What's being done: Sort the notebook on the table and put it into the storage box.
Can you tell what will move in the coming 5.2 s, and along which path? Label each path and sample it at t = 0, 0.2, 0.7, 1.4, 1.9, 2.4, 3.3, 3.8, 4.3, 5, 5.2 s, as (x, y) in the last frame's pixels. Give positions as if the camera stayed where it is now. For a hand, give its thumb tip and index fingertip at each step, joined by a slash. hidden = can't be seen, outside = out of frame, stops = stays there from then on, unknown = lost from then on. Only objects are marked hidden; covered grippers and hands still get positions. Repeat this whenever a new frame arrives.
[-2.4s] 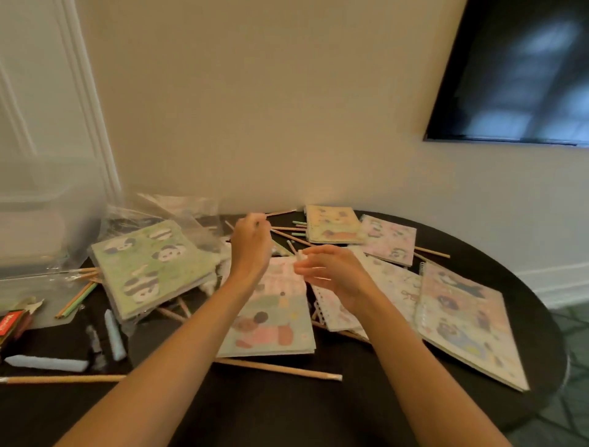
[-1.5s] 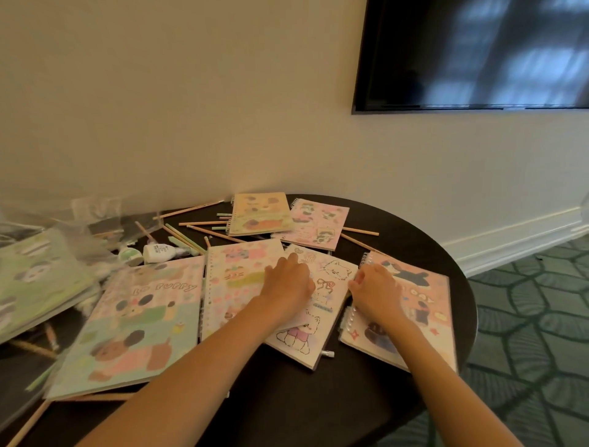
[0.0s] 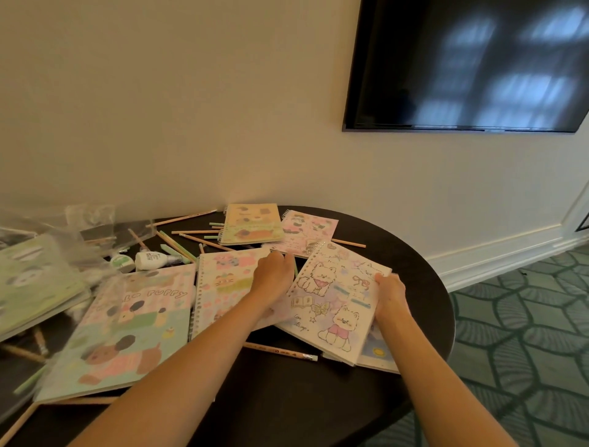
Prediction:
white cat-print spiral notebook: (334, 300) (343, 298) (349, 295) (221, 266) (162, 303) (127, 296) (69, 294) (32, 274) (23, 270) (18, 276) (18, 276)
clear plastic bag: (46, 290) (46, 290) (46, 290) (46, 290) (55, 291) (52, 285) (69, 291) (66, 283) (58, 285) (41, 292) (41, 292)
left hand: (286, 251)/(285, 271) (288, 240)/(286, 259) (315, 273)/(311, 267) (157, 267)/(165, 263) (29, 345)/(25, 286) outside outside/(12, 255) (18, 255)/(44, 244) (14, 256)/(44, 257) (37, 257)/(59, 241) (138, 239)/(150, 223)
right hand: (374, 276)/(373, 279) (380, 278)/(382, 278) (389, 280)/(385, 285) (282, 270)/(273, 266) (187, 286)/(184, 267) (161, 287)/(167, 263) (66, 332)/(94, 296) (44, 297)/(79, 271) (35, 289)/(31, 275) (91, 295)/(98, 283) (181, 261)/(177, 255)

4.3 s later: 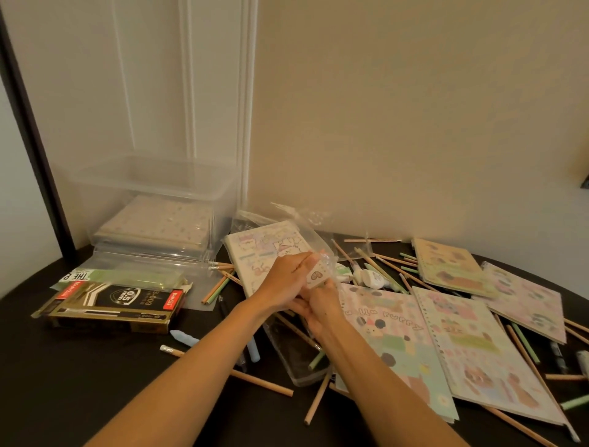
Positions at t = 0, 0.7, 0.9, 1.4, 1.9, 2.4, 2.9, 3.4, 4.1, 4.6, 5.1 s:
pink panda-print spiral notebook: (522, 299) (522, 299) (522, 299) (522, 299) (525, 297) outside (498, 272) (402, 289) (370, 311) (346, 300) (313, 299)
clear plastic bag: (279, 272) (264, 273) (264, 273) (264, 273) (264, 273) (264, 273) (264, 273) (264, 273) (277, 269) (278, 271) (285, 277)
left hand: (317, 253)/(326, 259) (330, 259)/(334, 248) (404, 266)/(406, 252) (495, 304)/(499, 299) (491, 305)/(487, 307) (512, 293)/(496, 303) (459, 277)/(455, 256) (325, 252)/(341, 261) (287, 283)/(286, 282) (272, 292)/(275, 282) (298, 289)/(298, 277)
right hand: (304, 280)/(302, 267) (362, 305)/(356, 293) (441, 300)/(434, 292) (568, 330)/(576, 327) (543, 318)/(536, 313) outside (529, 318)/(527, 296) (466, 307)/(459, 287) (433, 325)/(437, 300) (399, 321)/(413, 306) (352, 336)/(361, 318)

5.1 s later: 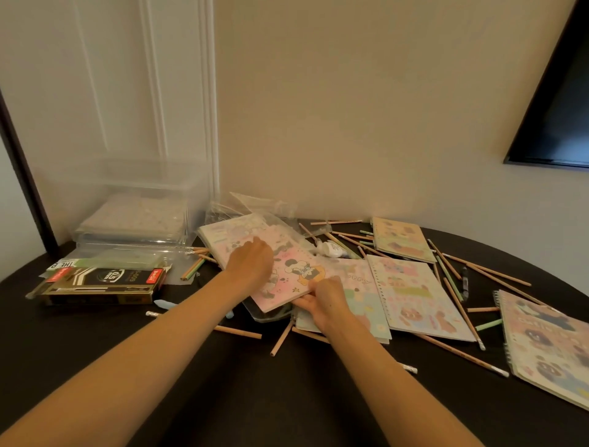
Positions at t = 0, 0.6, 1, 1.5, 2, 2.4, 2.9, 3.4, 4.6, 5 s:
pink panda-print spiral notebook: (278, 266) (254, 233) (248, 230) (244, 230) (248, 234) (250, 237) (251, 238) (249, 238) (252, 228) (259, 186)
clear plastic bag: (258, 258) (261, 251) (259, 251) (255, 252) (256, 255) (255, 257) (258, 248) (259, 246) (260, 236) (268, 200)
left hand: (262, 255)/(263, 248) (290, 236)/(282, 237) (288, 224)/(288, 233) (283, 227)/(284, 240) (273, 261)/(277, 256) (229, 290)/(258, 268) (236, 254)/(238, 263) (227, 250)/(222, 250) (231, 237)/(233, 245) (225, 177)/(207, 183)
right hand: (308, 287)/(317, 275) (283, 262)/(294, 241) (288, 248)/(283, 234) (278, 255)/(269, 251) (328, 246)/(321, 246) (334, 260)/(301, 239) (308, 239)/(301, 250) (305, 240)/(300, 249) (280, 234)/(285, 231) (298, 190)/(301, 190)

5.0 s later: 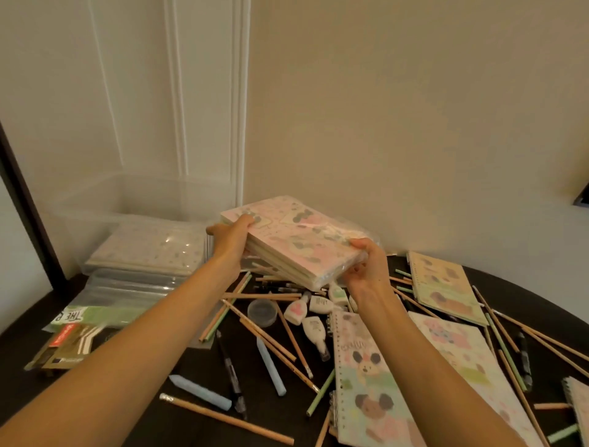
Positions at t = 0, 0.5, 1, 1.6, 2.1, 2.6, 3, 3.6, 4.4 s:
pink panda-print spiral notebook: (294, 235) (240, 166) (167, 195) (159, 232) (162, 234) (165, 236) (146, 231) stops
clear plastic bag: (299, 240) (245, 175) (171, 202) (163, 235) (166, 237) (168, 238) (145, 233) stops
clear plastic bag: (289, 240) (289, 240) (289, 240) (289, 240) (289, 240) (289, 240) (289, 240) (289, 240) (329, 282)
left hand: (254, 219)/(232, 223) (173, 155)/(163, 158) (126, 172)/(126, 193) (125, 200)/(131, 219) unknown
right hand: (341, 246)/(344, 243) (282, 160)/(286, 153) (203, 173)/(201, 168) (204, 215)/(194, 210) unknown

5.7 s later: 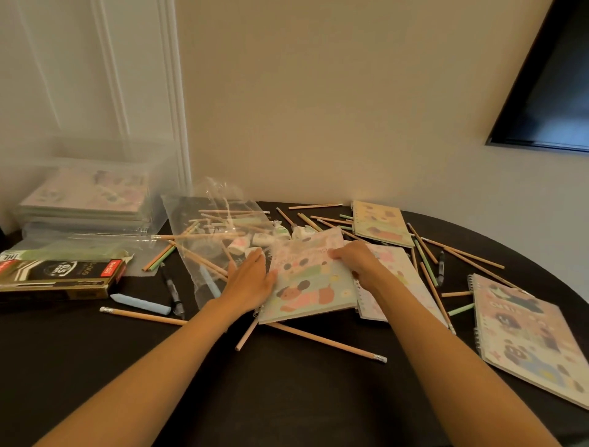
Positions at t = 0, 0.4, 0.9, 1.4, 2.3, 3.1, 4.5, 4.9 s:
clear plastic bag: (219, 241) (232, 241) (215, 236) (225, 247) (235, 227) (245, 230) (263, 234) (251, 248)
green and pink puppy spiral notebook: (309, 275) (350, 249) (310, 229) (310, 235) (306, 232) (295, 243) (245, 213) (234, 237)
left hand: (273, 266)/(264, 270) (264, 258)/(261, 247) (281, 226)/(273, 215) (228, 219)/(235, 221) (249, 231)/(256, 222) (266, 233)/(271, 230) (239, 255)/(245, 245) (226, 267)/(221, 260)
right hand: (328, 251)/(334, 249) (371, 252)/(368, 257) (333, 243)/(335, 232) (347, 240)/(347, 225) (350, 228)/(358, 219) (317, 250)/(321, 234) (258, 245)/(268, 236) (276, 251)/(274, 251)

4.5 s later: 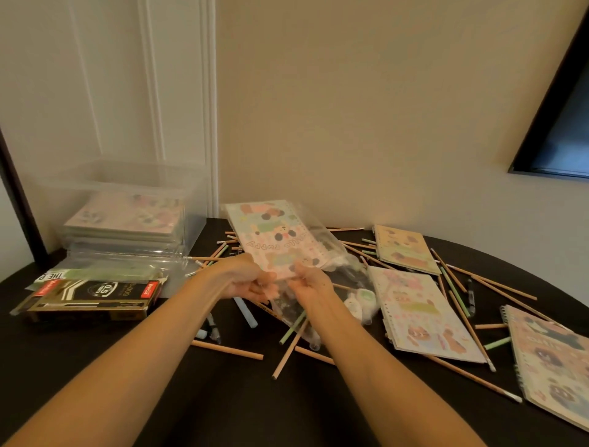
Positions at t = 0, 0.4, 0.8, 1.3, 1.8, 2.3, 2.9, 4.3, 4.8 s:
clear plastic bag: (294, 260) (281, 273) (275, 279) (275, 279) (275, 279) (275, 279) (268, 269) (293, 270) (291, 266)
green and pink puppy spiral notebook: (274, 238) (262, 260) (250, 257) (250, 257) (250, 257) (250, 257) (250, 257) (250, 257) hidden
pale pink cartoon-animal spiral notebook: (421, 312) (421, 312) (421, 312) (423, 312) (429, 281) (368, 267) (359, 286) (293, 271) (277, 259)
left hand: (274, 281)/(279, 270) (257, 291)/(251, 283) (314, 252)/(312, 243) (398, 316)/(381, 297) (410, 284)/(408, 265) (324, 222)/(324, 219) (279, 316)/(272, 266) (268, 268)/(268, 269) (294, 255)/(297, 238)
right hand: (288, 270)/(296, 261) (307, 276)/(302, 276) (389, 264)/(381, 260) (456, 319)/(454, 311) (455, 307)/(457, 294) (430, 267)/(430, 265) (398, 283)/(392, 270) (315, 291)/(313, 283) (308, 288)/(311, 270)

